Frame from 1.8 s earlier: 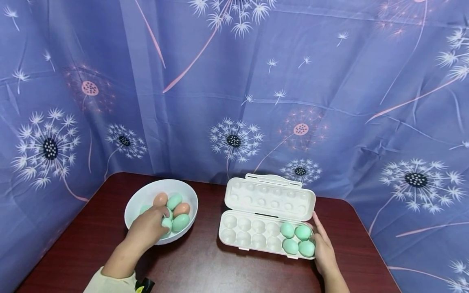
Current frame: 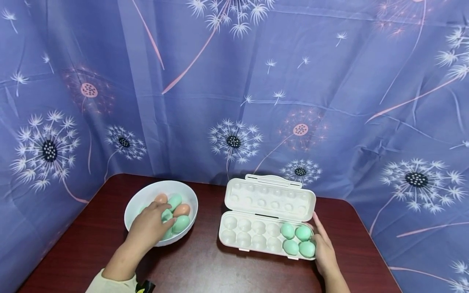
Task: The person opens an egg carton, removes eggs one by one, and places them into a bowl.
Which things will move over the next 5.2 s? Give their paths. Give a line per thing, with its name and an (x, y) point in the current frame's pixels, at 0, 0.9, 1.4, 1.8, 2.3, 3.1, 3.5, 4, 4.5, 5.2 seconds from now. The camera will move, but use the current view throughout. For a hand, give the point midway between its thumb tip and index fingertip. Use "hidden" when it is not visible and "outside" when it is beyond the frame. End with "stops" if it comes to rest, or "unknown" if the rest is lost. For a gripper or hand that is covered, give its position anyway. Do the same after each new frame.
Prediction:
left hand: (176, 213) (192, 207) (209, 208) (225, 211) (246, 218) (274, 231) (287, 240) (294, 244) (297, 247) (297, 246)

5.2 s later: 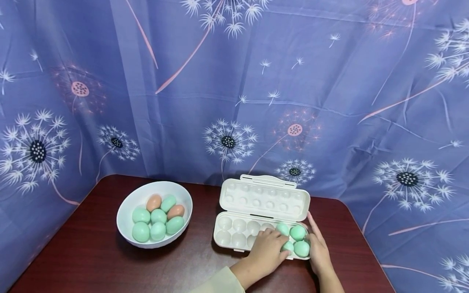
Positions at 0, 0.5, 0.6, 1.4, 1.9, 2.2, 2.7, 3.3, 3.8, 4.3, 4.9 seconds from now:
mint green egg: (287, 247) (287, 248) (288, 248) (285, 242) (280, 235) (274, 229) (261, 225) (233, 213) (210, 203) (189, 194) (179, 194)
left hand: (292, 246) (292, 246) (292, 246) (288, 240) (285, 234) (279, 229) (266, 224) (238, 212) (214, 199) (191, 190) (182, 191)

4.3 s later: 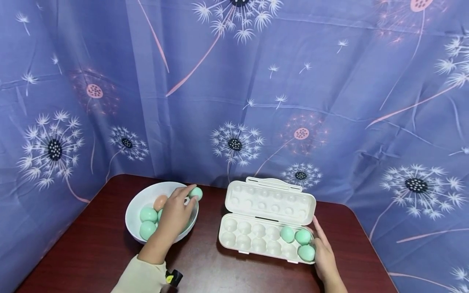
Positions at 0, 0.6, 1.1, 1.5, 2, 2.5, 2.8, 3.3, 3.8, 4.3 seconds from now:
mint green egg: (196, 195) (186, 194) (188, 198) (188, 199) (188, 200) (187, 202) (187, 204) (187, 207) stops
left hand: (198, 191) (189, 191) (191, 194) (192, 196) (191, 198) (192, 201) (192, 202) (193, 206) (193, 205) (197, 197)

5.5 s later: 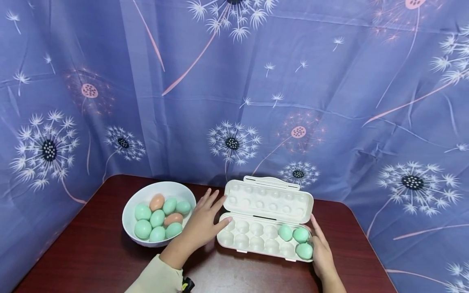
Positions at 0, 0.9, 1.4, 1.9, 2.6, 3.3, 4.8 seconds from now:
mint green egg: (285, 233) (285, 233) (285, 233) (285, 233) (287, 233) (288, 233) (276, 223)
left hand: (231, 208) (261, 219) (277, 228) (292, 235) (293, 235) (290, 233) (281, 223)

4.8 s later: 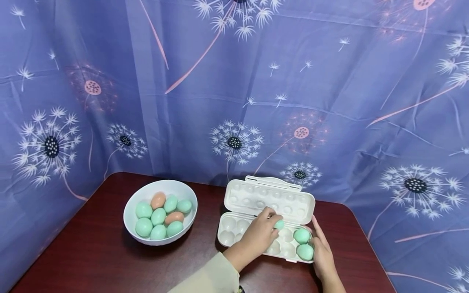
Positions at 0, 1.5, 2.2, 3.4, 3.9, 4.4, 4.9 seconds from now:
mint green egg: (278, 224) (235, 211) (213, 207) (185, 206) (188, 210) stops
left hand: (282, 224) (241, 210) (219, 206) (189, 204) (192, 209) stops

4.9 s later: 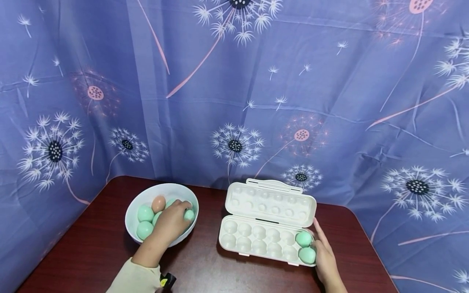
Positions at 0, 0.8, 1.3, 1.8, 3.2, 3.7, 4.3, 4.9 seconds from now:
left hand: (192, 213) (193, 214) (194, 211) (192, 202) (221, 209) (237, 220) (266, 233) (289, 236)

